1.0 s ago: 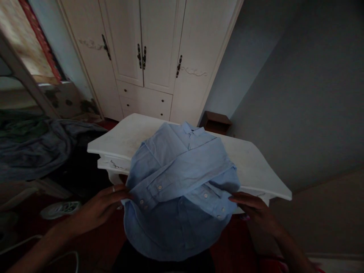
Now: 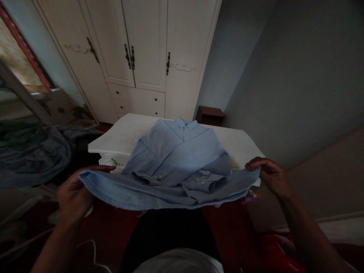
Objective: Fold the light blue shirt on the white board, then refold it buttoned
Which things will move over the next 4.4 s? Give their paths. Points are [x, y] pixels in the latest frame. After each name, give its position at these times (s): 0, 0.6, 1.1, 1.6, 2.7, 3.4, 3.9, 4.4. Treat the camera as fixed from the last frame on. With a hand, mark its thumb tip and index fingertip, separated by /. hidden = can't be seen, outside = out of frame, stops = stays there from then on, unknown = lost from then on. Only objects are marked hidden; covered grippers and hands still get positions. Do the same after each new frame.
light blue shirt: [179, 168] [182, 150] [181, 150] [182, 147] [182, 139] [183, 140] [186, 142] [185, 147]
left hand: [105, 175]/[105, 170] [130, 118]/[128, 116] [155, 122]/[153, 122] [152, 111]/[150, 113] [143, 141]/[137, 141] [139, 140]/[135, 138] [177, 126]/[174, 120] [175, 123]/[173, 123]
right hand: [253, 168]/[251, 168] [237, 123]/[235, 123] [212, 130]/[211, 129] [220, 127]/[220, 125] [225, 157]/[226, 157] [235, 153]/[233, 151] [200, 127]/[201, 122] [197, 127]/[199, 126]

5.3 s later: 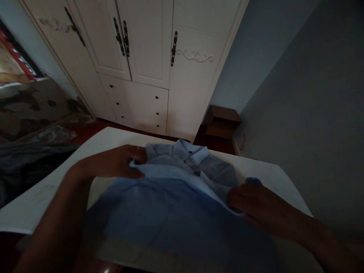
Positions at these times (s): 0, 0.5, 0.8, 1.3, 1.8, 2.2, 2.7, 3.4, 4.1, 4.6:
light blue shirt: [182, 199] [180, 206] [180, 209] [182, 201] [177, 209] [177, 209] [178, 219] [177, 248] [185, 195] [184, 199]
left hand: [144, 176]/[142, 172] [109, 213]/[126, 198] [127, 180]/[129, 181] [162, 226]/[170, 181] outside/[181, 272] [139, 262]/[154, 239] [116, 265]/[135, 256] [96, 168]/[103, 161] [156, 132]/[153, 130] [166, 140]/[165, 134]

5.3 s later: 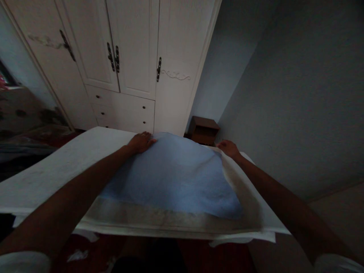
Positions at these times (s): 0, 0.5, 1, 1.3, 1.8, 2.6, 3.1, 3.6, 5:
light blue shirt: [175, 176] [165, 178] stops
left hand: [156, 140]/[152, 137] [174, 168]/[169, 155] [159, 164]/[159, 156] [145, 163]/[147, 154] [166, 145]/[168, 141] [171, 148]/[170, 142] [171, 148]/[170, 141] unknown
right hand: [217, 145]/[218, 148] [180, 170]/[183, 159] [184, 171]/[187, 162] [185, 169]/[188, 161] [169, 147]/[174, 140] [176, 148]/[184, 143] unknown

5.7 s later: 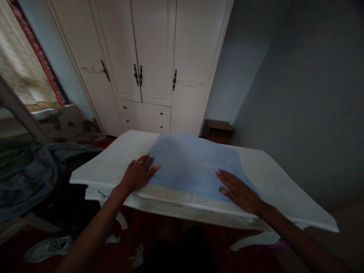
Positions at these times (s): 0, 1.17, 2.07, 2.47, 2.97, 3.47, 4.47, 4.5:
left hand: [156, 167]/[153, 158] [143, 163]/[137, 165] [188, 165]/[187, 155] [196, 176]/[198, 167] [197, 177]/[198, 167] [167, 176]/[173, 173] [132, 189]/[135, 181] [132, 188]/[135, 180]
right hand: [221, 192]/[216, 174] [255, 202]/[241, 191] [225, 173]/[219, 161] [197, 175]/[198, 166] [197, 178]/[198, 167] [191, 179]/[197, 165] [140, 176]/[138, 171] [141, 175]/[139, 169]

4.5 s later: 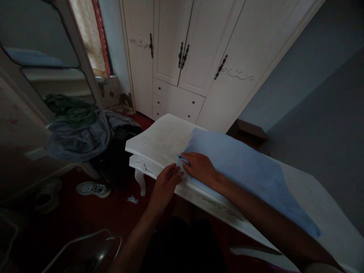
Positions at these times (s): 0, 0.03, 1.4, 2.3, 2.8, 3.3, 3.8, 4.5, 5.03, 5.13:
light blue shirt: [236, 171] [236, 170] [239, 177] [250, 167] [258, 173] [252, 179] [253, 180] [262, 183] [267, 185] [267, 185]
left hand: [181, 173]/[178, 164] [181, 172]/[178, 164] [220, 170]/[221, 159] [278, 182]/[276, 170] [339, 213]/[331, 199] [317, 232]/[310, 218] [319, 231]/[314, 212] [331, 244]/[330, 230] [258, 193]/[261, 172] [249, 194]/[256, 172]
right hand: [183, 162]/[180, 156] [185, 161]/[181, 154] [201, 133]/[205, 134] [238, 130]/[239, 133] [273, 145]/[273, 146] [272, 162]/[270, 162] [275, 161]/[274, 162] [260, 160]/[260, 155] stops

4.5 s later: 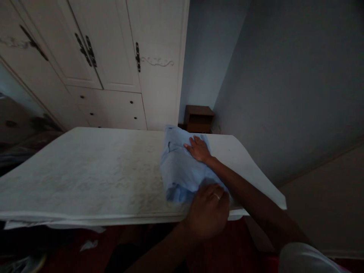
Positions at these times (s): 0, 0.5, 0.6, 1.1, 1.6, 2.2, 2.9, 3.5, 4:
left hand: [227, 204]/[227, 189] [173, 184]/[168, 161] [166, 188]/[166, 163] [160, 193]/[177, 180] [177, 176]/[171, 178] [191, 178]/[187, 163] [195, 196]/[198, 177] [192, 195]/[197, 177] [189, 205]/[194, 175]
right hand: [185, 144]/[189, 137] [187, 144]/[190, 139] [187, 144]/[190, 139] [188, 145]/[190, 139] [178, 140]/[181, 134] [162, 138]/[168, 131] [165, 134]/[168, 131] [207, 168]/[213, 165] [221, 187]/[224, 183]

